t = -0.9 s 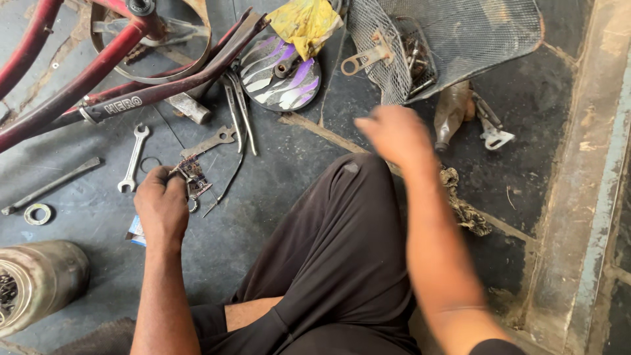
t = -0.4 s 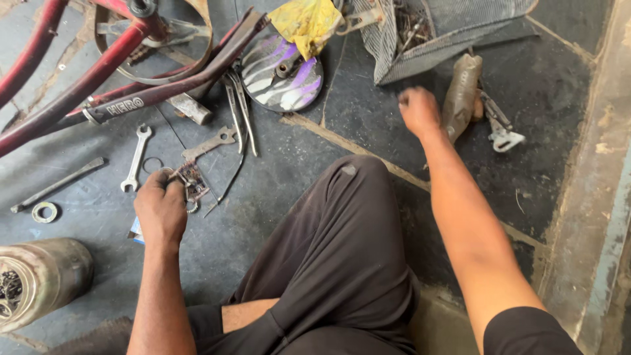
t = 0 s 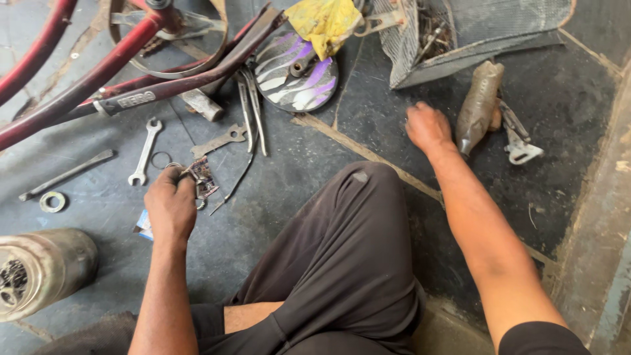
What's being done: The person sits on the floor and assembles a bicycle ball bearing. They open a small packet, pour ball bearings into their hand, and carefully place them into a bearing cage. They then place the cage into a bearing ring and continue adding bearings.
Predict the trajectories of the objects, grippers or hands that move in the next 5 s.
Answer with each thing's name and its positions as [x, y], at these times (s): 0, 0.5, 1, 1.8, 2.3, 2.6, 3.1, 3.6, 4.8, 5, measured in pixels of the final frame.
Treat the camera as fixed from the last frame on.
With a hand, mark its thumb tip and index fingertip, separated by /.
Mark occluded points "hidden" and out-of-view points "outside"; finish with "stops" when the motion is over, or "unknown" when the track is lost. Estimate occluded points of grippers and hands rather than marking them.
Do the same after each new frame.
small clear plastic packet of ball bearings: [202, 178] [211, 172] [218, 160] [230, 166] [245, 169] [239, 171] [241, 170] [239, 171] [229, 162] [224, 163]
left hand: [186, 176]/[187, 174] [196, 170]/[198, 165] [201, 163]/[206, 152] [212, 167]/[215, 154] [230, 174]/[229, 168] [222, 175]/[223, 170] [223, 174]/[225, 171] [223, 175]/[228, 169] [215, 167]/[221, 159] [210, 164]/[217, 160]
right hand: [408, 120]/[411, 115] [398, 118]/[400, 112] [272, 111]/[275, 106] [236, 161]/[234, 159] [246, 165]/[245, 166] [241, 164]/[247, 166] [244, 166]/[245, 166] [239, 163]/[240, 163] [234, 151]/[237, 148] [232, 170]/[231, 158]

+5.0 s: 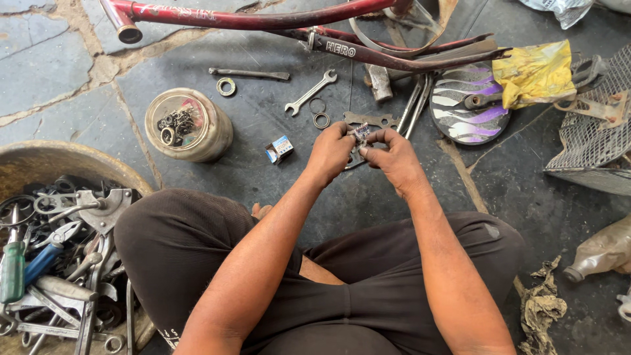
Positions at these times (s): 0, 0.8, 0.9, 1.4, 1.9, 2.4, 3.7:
small clear plastic packet of ball bearings: [361, 142] [362, 143] [362, 144] [364, 144] [365, 148] [363, 150] [371, 159]
left hand: [351, 136]/[355, 136] [354, 141]/[356, 138] [354, 143]/[356, 139] [358, 141]/[352, 144] [362, 143]/[363, 146] [360, 146]/[357, 148] [362, 156]/[363, 152]
right hand: [364, 151]/[367, 142] [370, 148]/[366, 145] [371, 145]/[366, 145] [371, 142]/[367, 144] [369, 148]/[368, 145] [366, 150]/[365, 150] [376, 159]/[379, 156]

